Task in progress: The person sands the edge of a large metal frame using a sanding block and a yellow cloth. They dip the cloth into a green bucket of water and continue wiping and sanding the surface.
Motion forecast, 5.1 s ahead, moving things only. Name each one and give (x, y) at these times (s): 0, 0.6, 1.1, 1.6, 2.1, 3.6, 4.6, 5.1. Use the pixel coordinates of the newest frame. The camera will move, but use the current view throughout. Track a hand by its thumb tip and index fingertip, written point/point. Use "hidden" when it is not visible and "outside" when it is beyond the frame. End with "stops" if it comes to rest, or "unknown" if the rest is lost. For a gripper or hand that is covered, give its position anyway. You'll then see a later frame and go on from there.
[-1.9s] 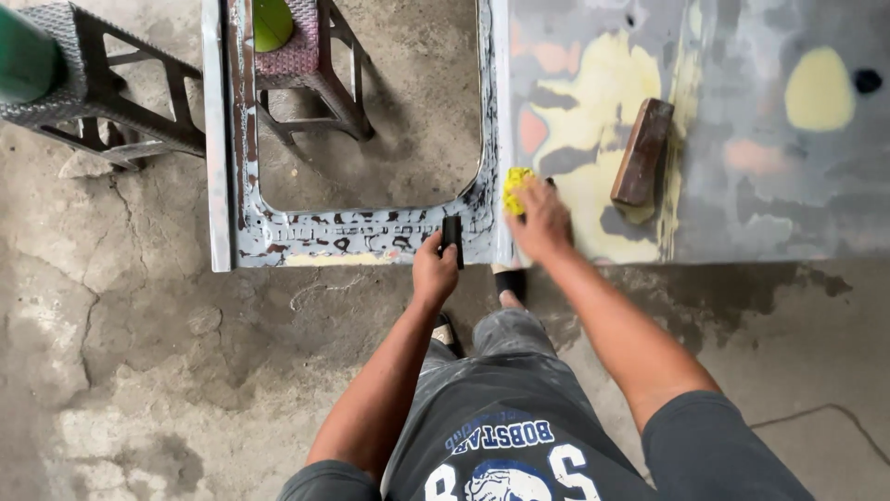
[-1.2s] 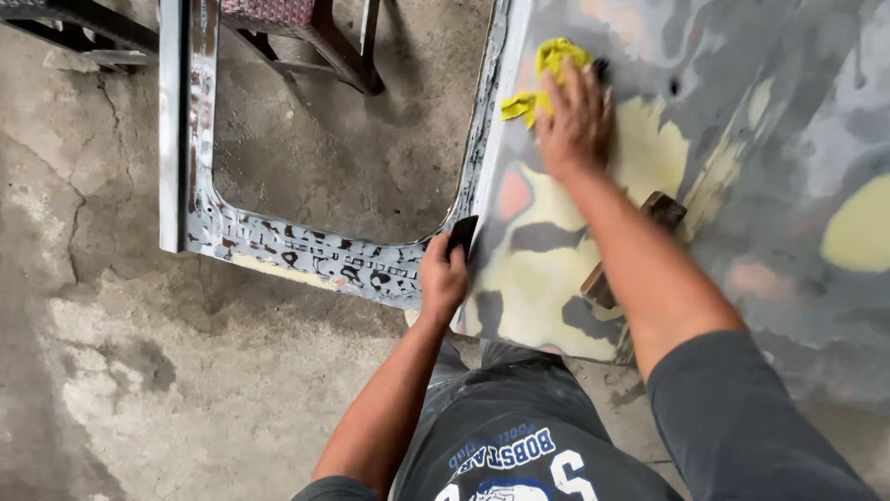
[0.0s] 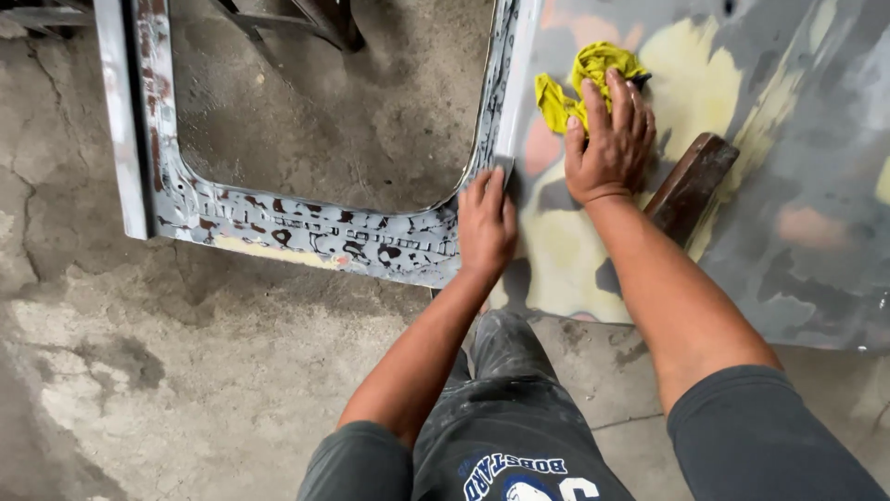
yellow and dark blue cloth: (590, 86) (590, 99) (589, 98) (589, 101) (586, 104) (587, 110) (573, 118) (587, 79)
dark grey sandpaper block: (498, 181) (500, 207) (492, 232) (492, 240) (496, 225) (506, 190) (509, 152) (512, 143)
left hand: (506, 200)/(498, 169) (502, 235)/(498, 197) (497, 261)/(493, 221) (497, 269)/(492, 229) (499, 256)/(496, 213) (507, 213)/(503, 177) (517, 174)/(511, 137) (519, 165)/(513, 127)
right hand: (573, 122)/(588, 79) (553, 146)/(577, 98) (551, 145)/(576, 96) (554, 148)/(576, 98) (553, 151)/(575, 101) (553, 155)/(575, 107) (548, 158)/(561, 114) (563, 118)/(572, 78)

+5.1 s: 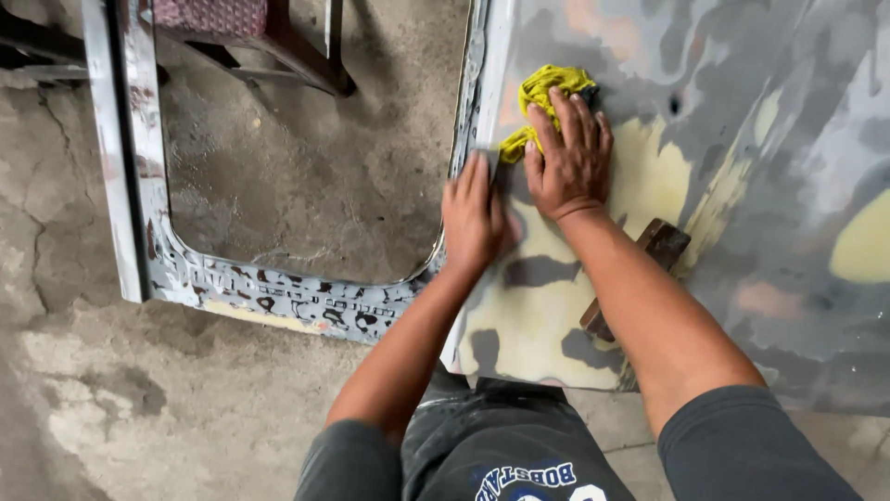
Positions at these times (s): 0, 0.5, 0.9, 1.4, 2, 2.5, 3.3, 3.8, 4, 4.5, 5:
dark grey sandpaper block: (483, 173) (493, 145) (493, 168) (489, 171) (498, 121) (492, 135) (489, 151) (496, 160) (496, 142) (494, 129) (498, 122)
left hand: (492, 193)/(482, 158) (499, 173)/(488, 130) (500, 196)/(492, 151) (508, 200)/(486, 158) (533, 149)/(493, 107) (532, 164)/(489, 120) (529, 194)/(484, 142) (531, 206)/(489, 152) (538, 184)/(491, 129) (539, 168)/(492, 116) (548, 163)/(498, 104)

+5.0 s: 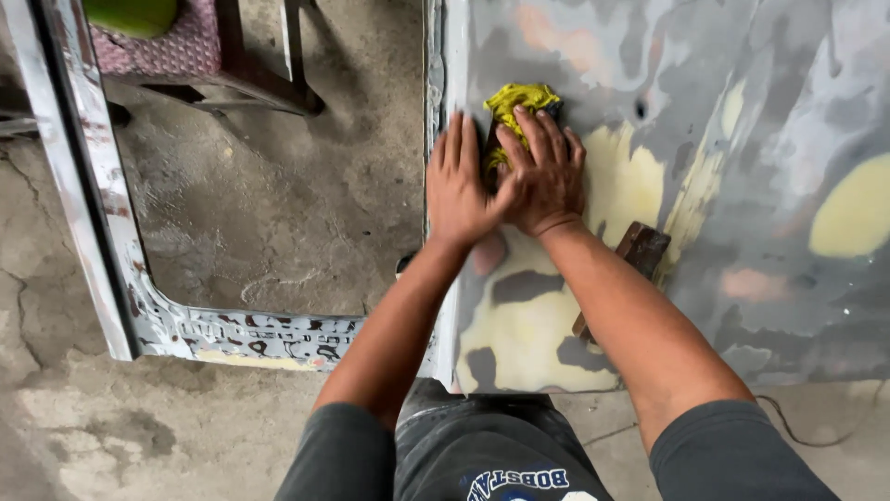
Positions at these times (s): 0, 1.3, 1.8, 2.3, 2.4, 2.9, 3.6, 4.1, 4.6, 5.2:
yellow and dark blue cloth: (519, 117) (514, 119) (511, 122) (517, 119) (519, 120) (518, 112) (537, 72) (519, 81) stops
dark grey sandpaper block: (466, 136) (460, 186) (458, 185) (467, 178) (467, 137) (458, 83) (454, 52) (455, 35) (452, 21) (459, 15)
left hand: (518, 174)/(465, 118) (506, 225)/(454, 177) (505, 219)/(450, 170) (513, 224)/(464, 169) (516, 180)/(465, 126) (518, 118)/(456, 70) (516, 89)/(446, 45) (515, 72)/(445, 28) (515, 57)/(443, 12) (516, 62)/(446, 10)
right hand: (500, 168)/(501, 128) (502, 169)/(500, 126) (499, 171)/(497, 130) (507, 171)/(503, 127) (503, 170)/(503, 128) (493, 172)/(507, 122) (509, 114)/(518, 71) (489, 140)/(503, 90) stops

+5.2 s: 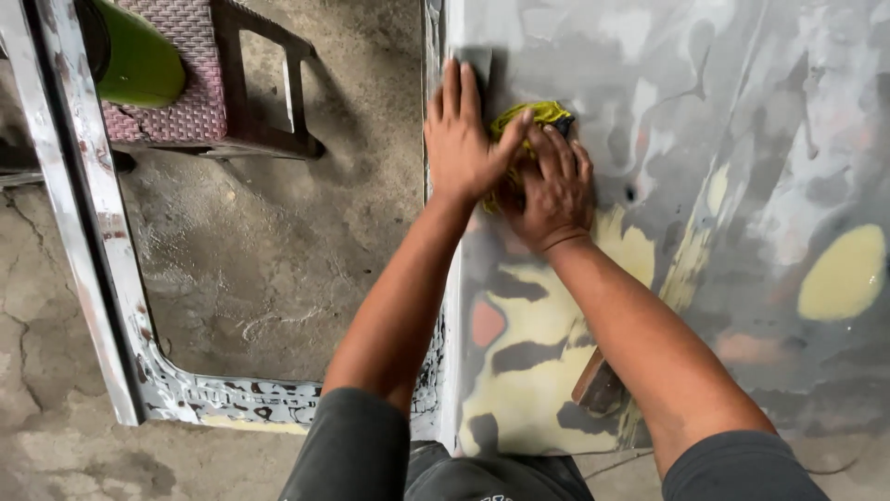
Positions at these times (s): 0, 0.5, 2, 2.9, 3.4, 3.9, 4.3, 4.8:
dark grey sandpaper block: (473, 71) (467, 64) (464, 73) (466, 63) (468, 63) (466, 77) (478, 179) (475, 295)
left hand: (528, 116)/(459, 65) (525, 110)/(458, 55) (515, 125)/(447, 66) (523, 123)/(455, 60) (528, 120)/(458, 60) (522, 116)/(456, 64) (529, 228)/(467, 170) (519, 334)/(465, 287)

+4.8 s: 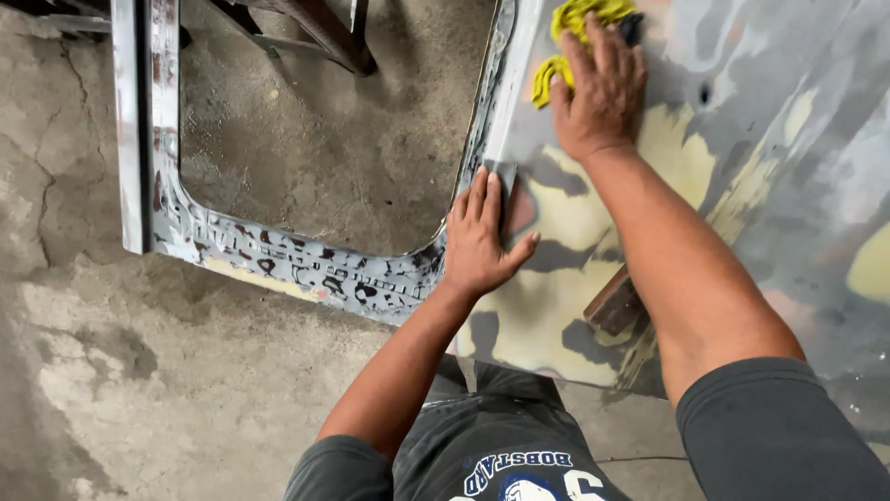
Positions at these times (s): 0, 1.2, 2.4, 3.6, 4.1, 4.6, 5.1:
yellow and dark blue cloth: (581, 36) (319, 330) outside outside outside outside outside
dark grey sandpaper block: (498, 186) (269, 359) outside outside outside outside outside
left hand: (535, 238)/(490, 176) (265, 376)/(268, 346) outside outside outside outside outside
right hand: (557, 79)/(570, 29) (324, 336)/(320, 319) outside outside outside outside outside

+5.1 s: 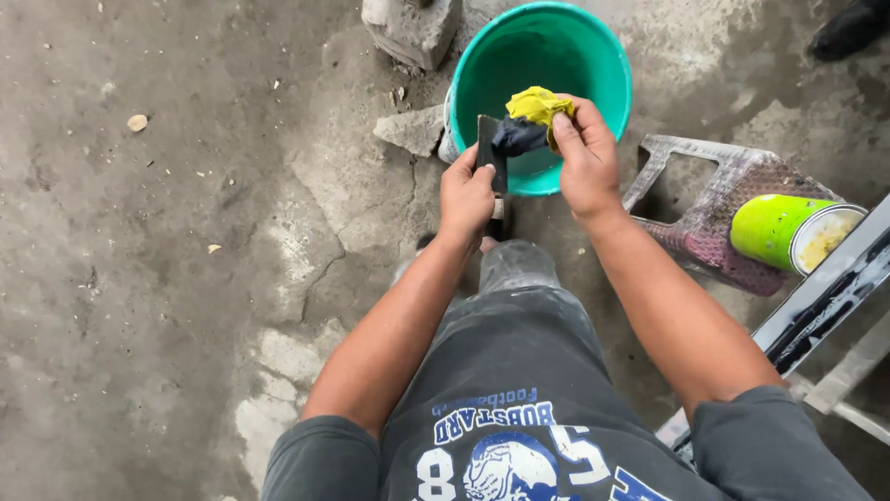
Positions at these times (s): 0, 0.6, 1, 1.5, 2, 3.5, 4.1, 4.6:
yellow and dark blue cloth: (531, 120) (539, 103) (517, 133) (558, 104) (519, 104) (527, 111) (535, 98) (535, 97)
dark grey sandpaper block: (491, 153) (495, 139) (490, 137) (508, 109) (502, 149) (522, 68) (507, 64) (511, 88)
left hand: (493, 170)/(499, 139) (494, 152)/(498, 128) (489, 149)/(488, 121) (511, 133)/(514, 109) (497, 156)/(504, 143) (509, 101)/(508, 66) (500, 86)/(502, 58) (513, 115)/(519, 87)
right hand: (557, 122)/(549, 104) (528, 156)/(526, 128) (515, 142)/(516, 130) (636, 90)/(632, 72) (536, 93)/(552, 86) (542, 74)/(521, 82) (542, 63)/(534, 77) (534, 81)/(536, 81)

